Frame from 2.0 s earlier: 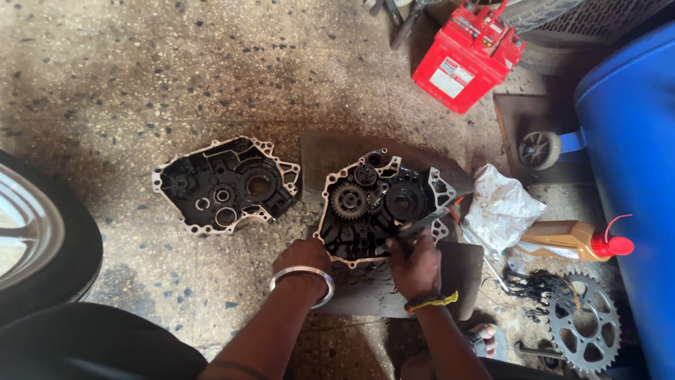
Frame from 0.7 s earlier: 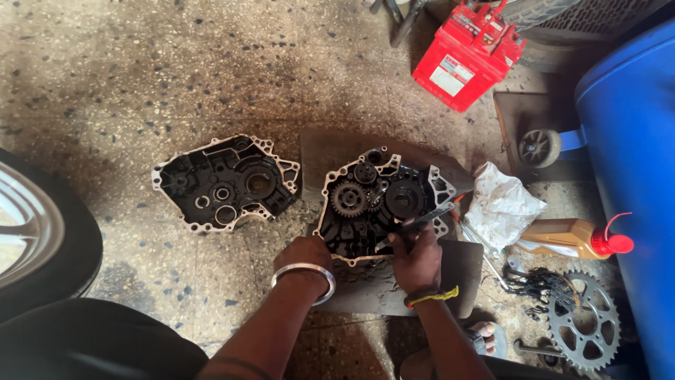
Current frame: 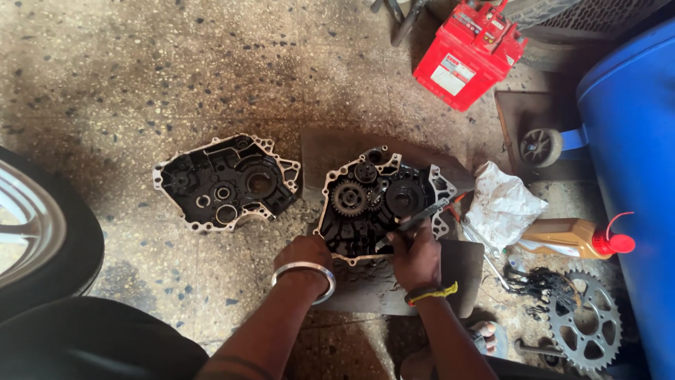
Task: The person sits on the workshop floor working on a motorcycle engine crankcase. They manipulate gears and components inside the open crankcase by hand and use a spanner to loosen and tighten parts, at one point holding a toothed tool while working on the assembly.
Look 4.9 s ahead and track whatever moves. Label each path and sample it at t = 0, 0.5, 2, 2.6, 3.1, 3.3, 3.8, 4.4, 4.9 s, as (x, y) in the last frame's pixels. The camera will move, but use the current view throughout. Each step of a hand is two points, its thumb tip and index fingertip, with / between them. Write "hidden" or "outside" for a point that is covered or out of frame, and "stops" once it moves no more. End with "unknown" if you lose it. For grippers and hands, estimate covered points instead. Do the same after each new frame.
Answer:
flat metal scraper blade: (419, 220) (420, 216) (451, 246) (413, 255) (423, 257) (414, 256) (412, 259) (423, 263) (441, 268)
left hand: (321, 261)/(317, 256) (321, 258)/(316, 254) (311, 245)/(304, 236) stops
right hand: (391, 235)/(405, 221) (390, 234)/(405, 222) (428, 252)/(436, 248) (405, 252)/(404, 247) (412, 251)/(412, 247) (411, 251)/(409, 247) (409, 255)/(405, 251) (414, 263)/(410, 259) (423, 277)/(421, 273)

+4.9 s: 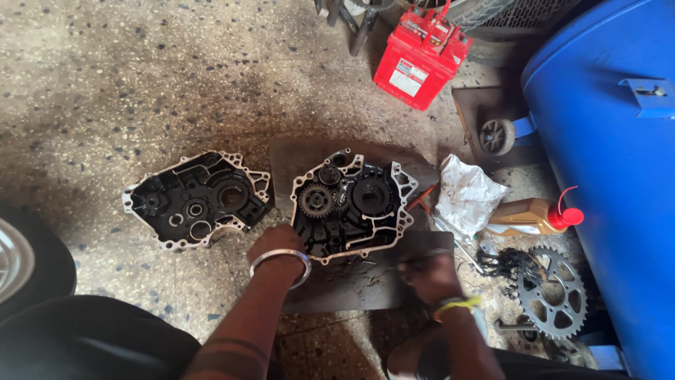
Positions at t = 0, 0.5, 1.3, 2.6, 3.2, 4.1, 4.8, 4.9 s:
flat metal scraper blade: (418, 259) (416, 248) (390, 252) (396, 255) (382, 257) (388, 256) (412, 251) (404, 255)
right hand: (402, 269)/(399, 265) (402, 249)/(406, 245) (386, 249)/(388, 250) (393, 252)/(387, 248) (385, 253)/(382, 246) (384, 251)/(384, 250) (405, 247)/(411, 245) (399, 246)/(401, 247)

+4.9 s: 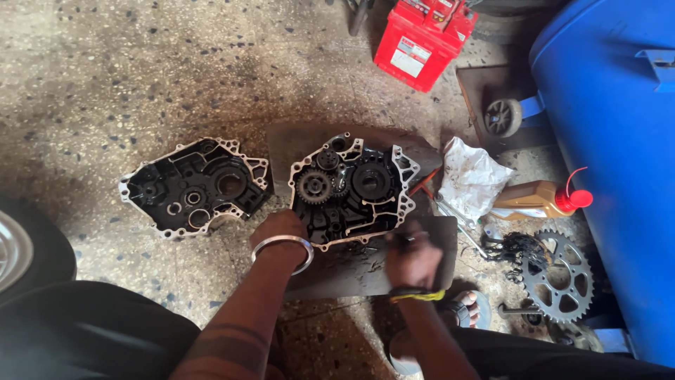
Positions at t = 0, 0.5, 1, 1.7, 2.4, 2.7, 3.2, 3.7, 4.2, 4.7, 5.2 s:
flat metal scraper blade: (404, 240) (397, 241) (406, 242) (402, 240) (407, 235) (411, 239) (418, 244) (396, 242) (417, 242) (414, 243) (394, 244)
right hand: (398, 231)/(401, 232) (393, 236)/(397, 233) (395, 236)/(402, 236) (391, 235)/(402, 235) (396, 229)/(403, 231) (398, 233)/(410, 234) (400, 233)/(417, 230) (395, 230)/(400, 231) (401, 232)/(404, 236) (396, 231)/(406, 233) (396, 231)/(400, 233)

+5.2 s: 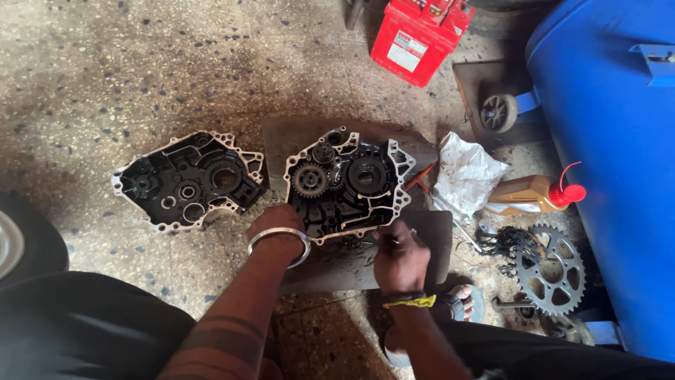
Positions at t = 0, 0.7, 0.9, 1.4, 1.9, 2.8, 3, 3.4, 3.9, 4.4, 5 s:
flat metal scraper blade: (392, 240) (419, 240) (403, 242) (402, 242) (422, 239) (390, 241) (408, 239) (381, 246) (418, 238) (401, 253) (399, 251)
right hand: (394, 227)/(399, 229) (398, 229)/(410, 226) (392, 229)/(402, 234) (396, 232)/(403, 229) (399, 232)/(408, 233) (385, 235)/(388, 235) (391, 232)/(389, 232) (384, 242)/(383, 242) (400, 236)/(408, 234) (391, 240)/(395, 240) (391, 247)/(394, 244)

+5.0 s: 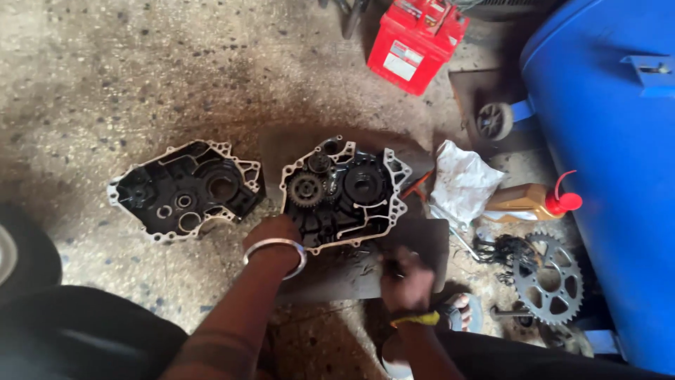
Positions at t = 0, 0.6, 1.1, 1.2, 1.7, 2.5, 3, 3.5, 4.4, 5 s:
flat metal scraper blade: (393, 266) (395, 272) (392, 271) (380, 266) (378, 266) (405, 256) (391, 257) (390, 251) (464, 267) hidden
left hand: (287, 239)/(284, 238) (289, 241)/(285, 238) (290, 242)/(285, 238) (289, 244)/(284, 238) (289, 243)/(285, 237) (293, 250)/(283, 243) (292, 247)/(286, 241) (294, 252)/(286, 245) (398, 272)/(396, 257) (463, 257)/(453, 243)
right hand: (386, 262)/(389, 259) (383, 259)/(386, 253) (377, 260)/(382, 257) (382, 260)/(383, 256) (378, 261)/(381, 258) (389, 243)/(404, 250) (379, 243)/(393, 252) (377, 252)/(382, 242) (460, 260)/(461, 250) (561, 246)/(558, 245)

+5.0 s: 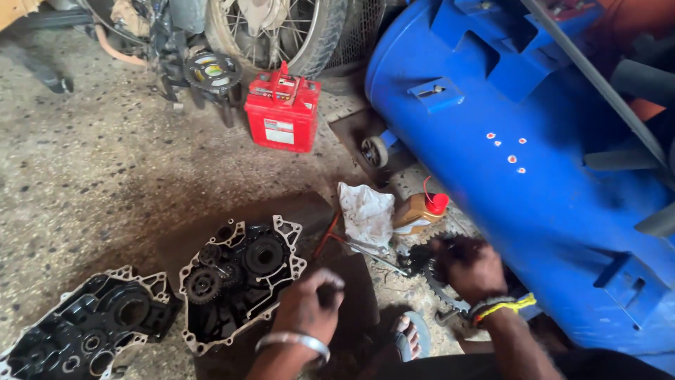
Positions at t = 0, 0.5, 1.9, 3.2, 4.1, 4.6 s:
flat metal scraper blade: hidden hidden hidden (347, 307) (384, 308) (380, 292)
left hand: (343, 292)/(335, 281) (326, 347)/(334, 328) (275, 331)/(272, 325) (342, 342)/(339, 315) (384, 330)/(380, 294) (356, 326)/(357, 292)
right hand: (428, 250)/(431, 248) (367, 269)/(364, 257) (370, 269)/(371, 269) (356, 345)/(360, 336) (402, 355)/(400, 337) (371, 314)/(374, 309)

